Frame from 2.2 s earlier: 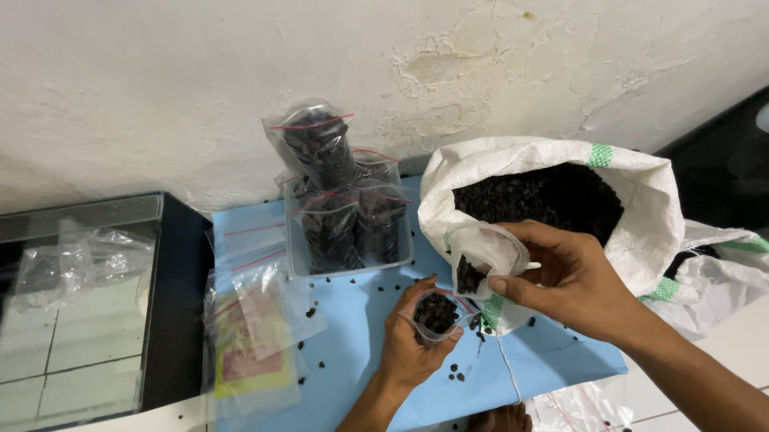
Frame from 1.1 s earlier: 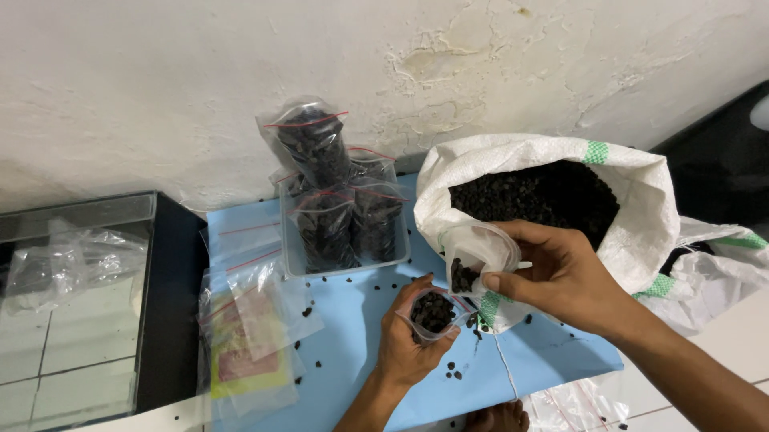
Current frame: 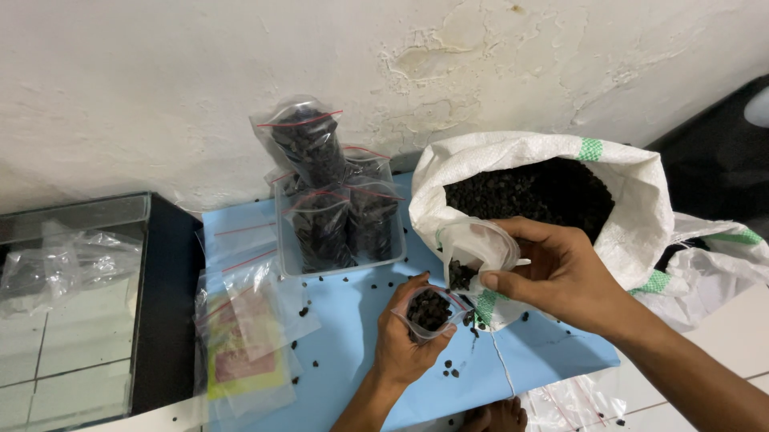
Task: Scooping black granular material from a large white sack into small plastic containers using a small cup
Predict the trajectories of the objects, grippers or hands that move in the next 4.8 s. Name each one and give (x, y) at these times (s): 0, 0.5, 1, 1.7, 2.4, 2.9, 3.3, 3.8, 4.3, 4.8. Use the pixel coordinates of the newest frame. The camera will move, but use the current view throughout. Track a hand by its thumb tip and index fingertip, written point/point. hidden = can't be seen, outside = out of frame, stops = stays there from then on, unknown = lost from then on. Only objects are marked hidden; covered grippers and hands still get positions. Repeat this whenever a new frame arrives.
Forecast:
small clear plastic cup: (476, 253) (476, 251) (477, 257) (475, 259) (474, 263) (474, 261) (474, 259) (473, 264) stops
left hand: (454, 325)/(438, 292) (452, 326)/(437, 289) (459, 334)/(423, 275) (457, 332)/(415, 273) (458, 332)/(418, 275) stops
right hand: (488, 288)/(473, 230) (486, 285)/(472, 235) (486, 290)/(470, 239) (485, 293)/(470, 246) (487, 294)/(468, 246) (487, 291)/(470, 245) (486, 291)/(470, 239) (485, 293)/(468, 244) (486, 302)/(466, 254) (489, 301)/(469, 251)

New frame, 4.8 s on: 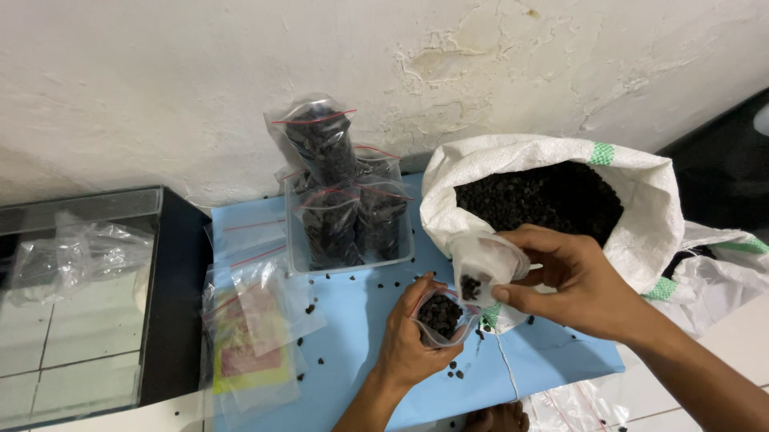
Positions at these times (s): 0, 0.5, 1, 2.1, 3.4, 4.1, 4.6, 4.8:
small clear plastic cup: (487, 265) (481, 272) (478, 278) (474, 276) (472, 283) (533, 192) stops
small zip bag of black granules: (441, 317) (441, 316) (440, 315) (438, 314) (439, 318) (440, 315) (455, 307) (452, 310)
left hand: (463, 333)/(430, 273) (462, 334)/(431, 271) (468, 337)/(431, 276) (471, 340)/(429, 279) (471, 344)/(421, 273) (414, 302)/(426, 289) (432, 286)/(420, 262) (417, 302)/(429, 258)
right hand: (500, 297)/(481, 248) (494, 305)/(477, 257) (498, 311)/(478, 261) (494, 309)/(473, 262) (491, 319)/(473, 270) (509, 330)/(497, 282) (502, 315)/(487, 299) (503, 314)/(492, 305)

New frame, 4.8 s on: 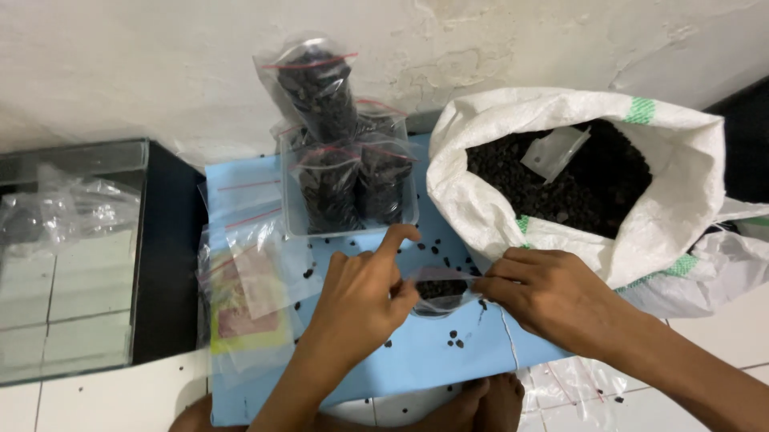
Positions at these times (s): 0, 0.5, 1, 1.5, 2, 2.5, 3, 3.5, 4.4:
small clear plastic cup: (555, 152) (555, 152) (555, 152) (555, 152) (555, 152) (554, 177) (555, 173) (528, 186) (544, 180)
small zip bag of black granules: (441, 292) (444, 296) (443, 295) (431, 303) (433, 304) (438, 307) (436, 301) (434, 305) (425, 303)
large white woven sack: (574, 188) (574, 188) (574, 188) (574, 188) (574, 188) (574, 188) (553, 208) (547, 199) (538, 196)
left hand: (404, 283)/(417, 238) (407, 298)/(411, 250) (407, 293)/(410, 240) (434, 356)/(413, 256) (459, 321)/(415, 264) (460, 327)/(421, 266) (459, 309)/(448, 280) (458, 311)/(439, 275) (453, 309)/(430, 273)
right hand: (493, 296)/(482, 287) (505, 304)/(487, 289) (498, 301)/(485, 290) (475, 322)/(461, 295) (547, 210)/(550, 145) (545, 193)/(553, 184) (558, 206)/(567, 156) (519, 228)/(519, 168) (563, 162)/(544, 153)

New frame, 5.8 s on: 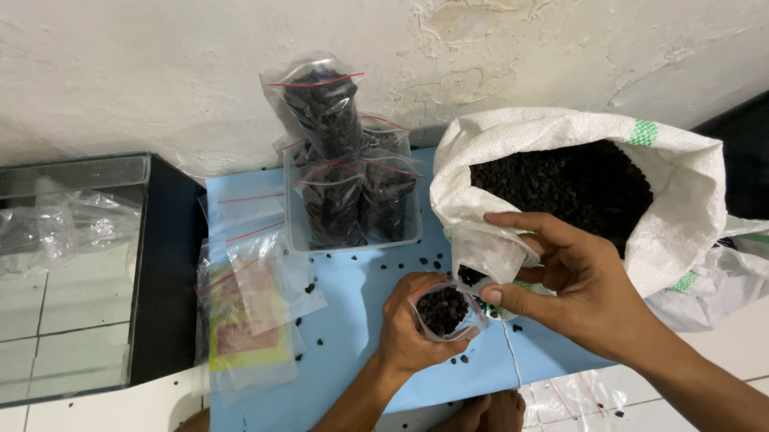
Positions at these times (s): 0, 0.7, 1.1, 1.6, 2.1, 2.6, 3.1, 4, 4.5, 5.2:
right hand: (492, 302)/(485, 222) (498, 307)/(507, 192) (502, 306)/(500, 217) (504, 308)/(521, 190) (512, 303)/(523, 202) (506, 314)/(501, 226) (518, 309)/(534, 186) (517, 299)/(514, 222) (512, 309)/(515, 206) (509, 300)/(540, 172)

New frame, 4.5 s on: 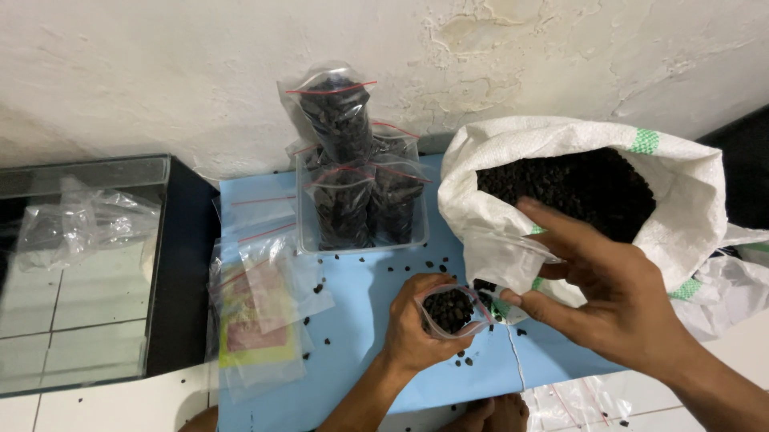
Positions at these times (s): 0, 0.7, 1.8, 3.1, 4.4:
right hand: (520, 308)/(525, 208) (518, 299)/(549, 175) (524, 303)/(570, 175) (519, 301)/(526, 238) (519, 302)/(523, 223)

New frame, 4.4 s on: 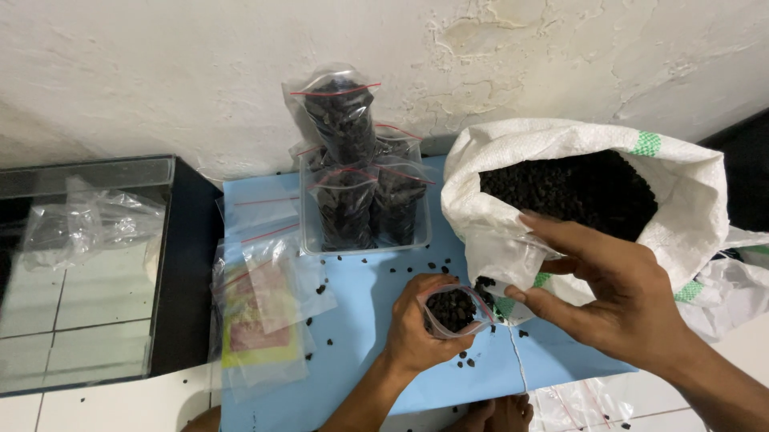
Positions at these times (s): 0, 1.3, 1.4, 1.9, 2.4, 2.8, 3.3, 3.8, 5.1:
small clear plastic cup: (508, 260) (510, 264) (511, 260) (510, 258) (506, 260) (504, 258) (501, 264) (499, 267) (496, 273)
left hand: (473, 328)/(452, 283) (476, 326)/(452, 281) (475, 326)/(452, 281) (477, 325)/(452, 282) (475, 327)/(451, 281) (476, 326)/(444, 277) (474, 326)/(447, 279) (475, 326)/(446, 277) (477, 325)/(445, 267)
right hand: (523, 303)/(527, 225) (526, 304)/(519, 231) (525, 302)/(521, 227) (524, 305)/(519, 233) (526, 309)/(517, 237) (526, 310)/(515, 240) (519, 309)/(510, 241) (519, 310)/(511, 247) (513, 312)/(506, 253)

